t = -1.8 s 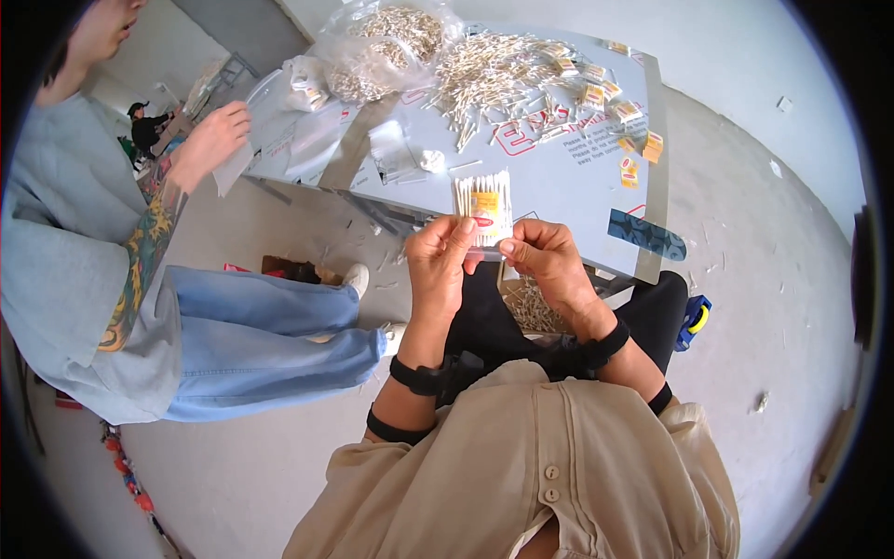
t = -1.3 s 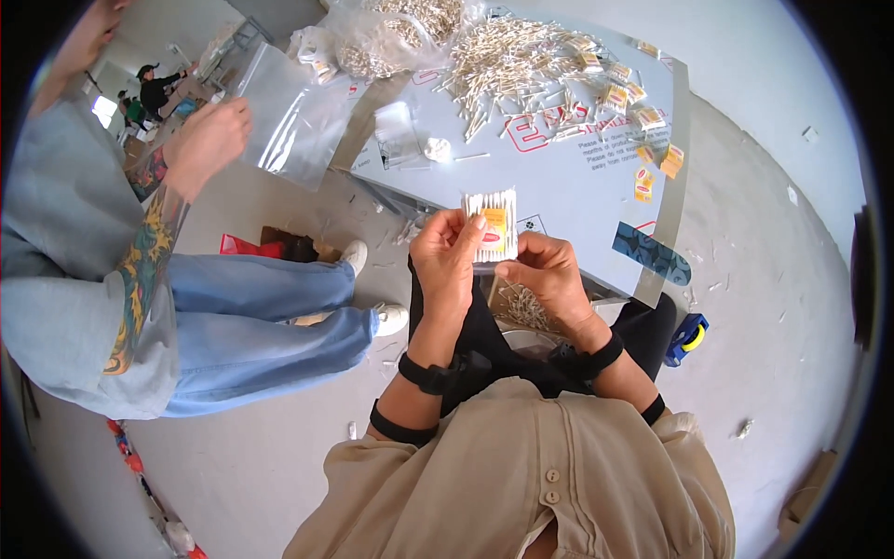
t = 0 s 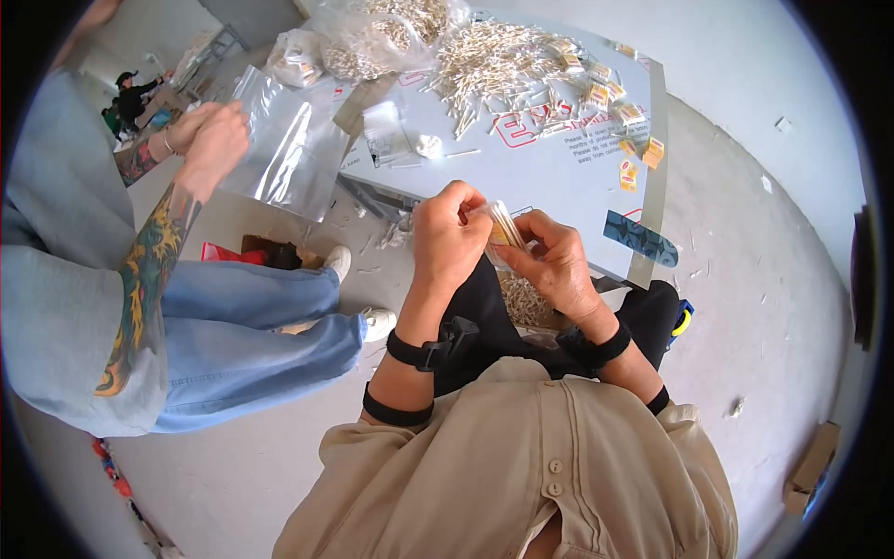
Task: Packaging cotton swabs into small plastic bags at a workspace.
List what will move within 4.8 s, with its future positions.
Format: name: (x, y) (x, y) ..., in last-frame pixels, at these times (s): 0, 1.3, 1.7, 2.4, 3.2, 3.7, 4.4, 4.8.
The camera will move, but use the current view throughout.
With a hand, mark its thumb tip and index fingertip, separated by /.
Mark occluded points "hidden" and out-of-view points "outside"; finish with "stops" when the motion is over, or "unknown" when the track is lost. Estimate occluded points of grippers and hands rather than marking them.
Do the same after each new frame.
small clear packet of cotton swabs with yellow label: (503, 225) (510, 226) (566, 175) (576, 128) stops
left hand: (481, 212)/(480, 205) (516, 213)/(514, 211) (479, 194)/(483, 196) (354, 220)/(330, 221) (354, 206)/(342, 200) (481, 270)/(451, 224) (488, 276)/(469, 225) (481, 246)/(469, 233)
right hand: (503, 251)/(509, 236) (508, 255)/(507, 256) (564, 195)/(567, 200) (542, 192)/(540, 196) (410, 137)/(406, 107) (540, 236)/(543, 204) stops

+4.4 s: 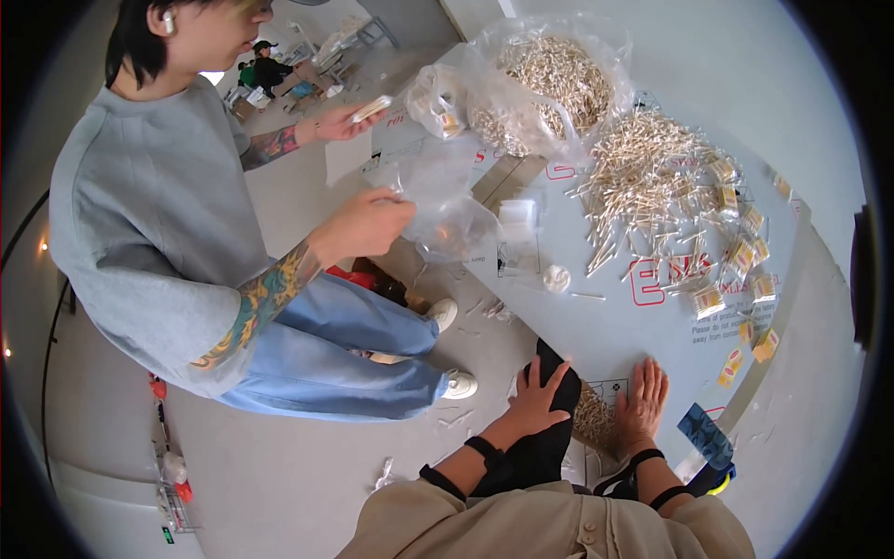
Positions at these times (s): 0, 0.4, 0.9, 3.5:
left hand: (563, 417)/(568, 364) (569, 388)/(564, 371) (563, 372)/(560, 364) (559, 369)/(558, 364)

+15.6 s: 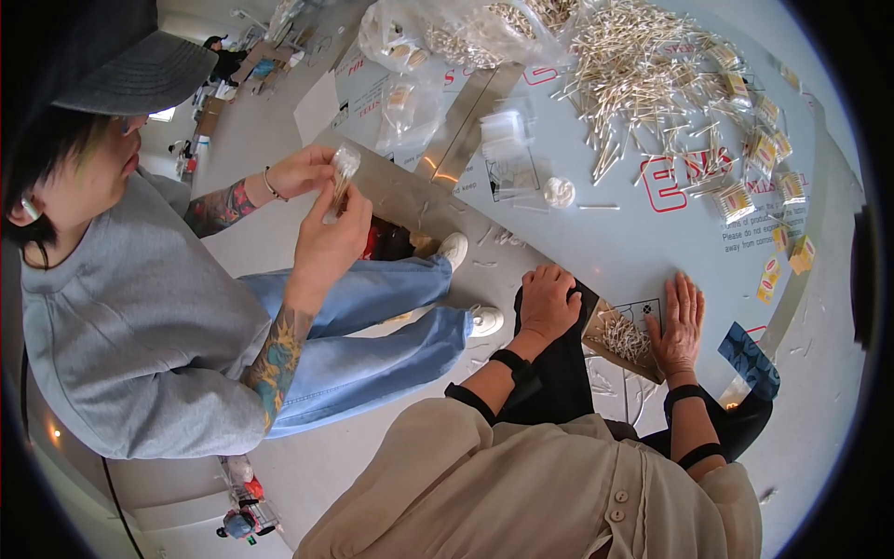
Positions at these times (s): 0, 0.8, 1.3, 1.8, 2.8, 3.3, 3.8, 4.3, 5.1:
small clear packet of cotton swabs with yellow label: (735, 203) (735, 203) (735, 203) (735, 203) (726, 196) (727, 190) (726, 180) (718, 185) (678, 378)
left hand: (576, 296)/(572, 289) (576, 296)/(571, 289) (576, 296)/(571, 288) (575, 296)/(570, 288) (565, 293)/(561, 285) (633, 313)/(629, 311) (671, 225)/(667, 224) (691, 206)/(696, 184) (676, 321)/(673, 319)

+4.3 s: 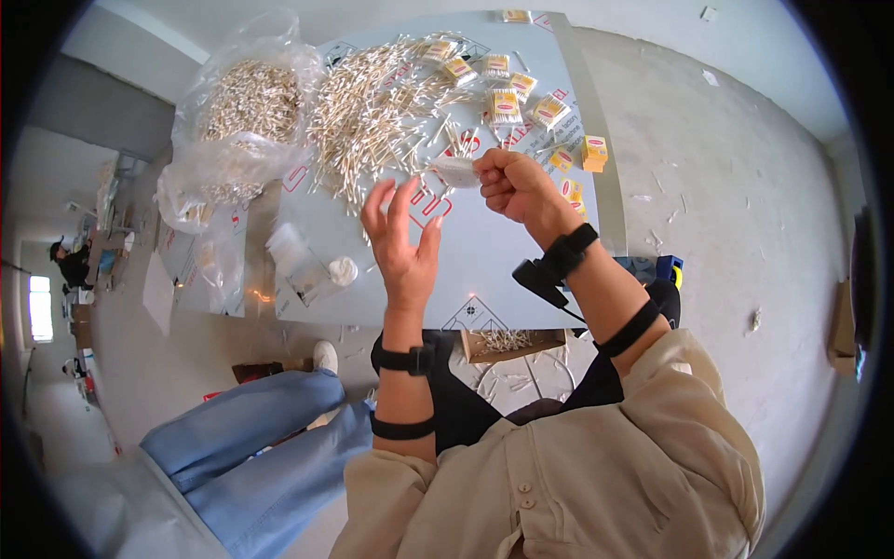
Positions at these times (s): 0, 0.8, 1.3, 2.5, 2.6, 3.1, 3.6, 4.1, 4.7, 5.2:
small clear packet of cotton swabs with yellow label: (455, 172) (466, 359) (469, 356) (443, 315) (432, 310) (409, 298) (436, 283) (473, 231) stops
left hand: (430, 211)/(418, 193) (428, 319)/(420, 322) (390, 342)/(384, 346) (407, 303)/(413, 306) (392, 306)/(398, 308) (366, 320)/(368, 294) (397, 292)/(400, 282) (437, 323)/(429, 317) stops
right hand: (479, 164)/(489, 165) (444, 320)/(451, 315) (489, 313)/(494, 306) (461, 318)/(452, 308) (456, 310)/(448, 305) (428, 304)/(418, 300) (456, 293)/(452, 291) (507, 254)/(512, 228) stops

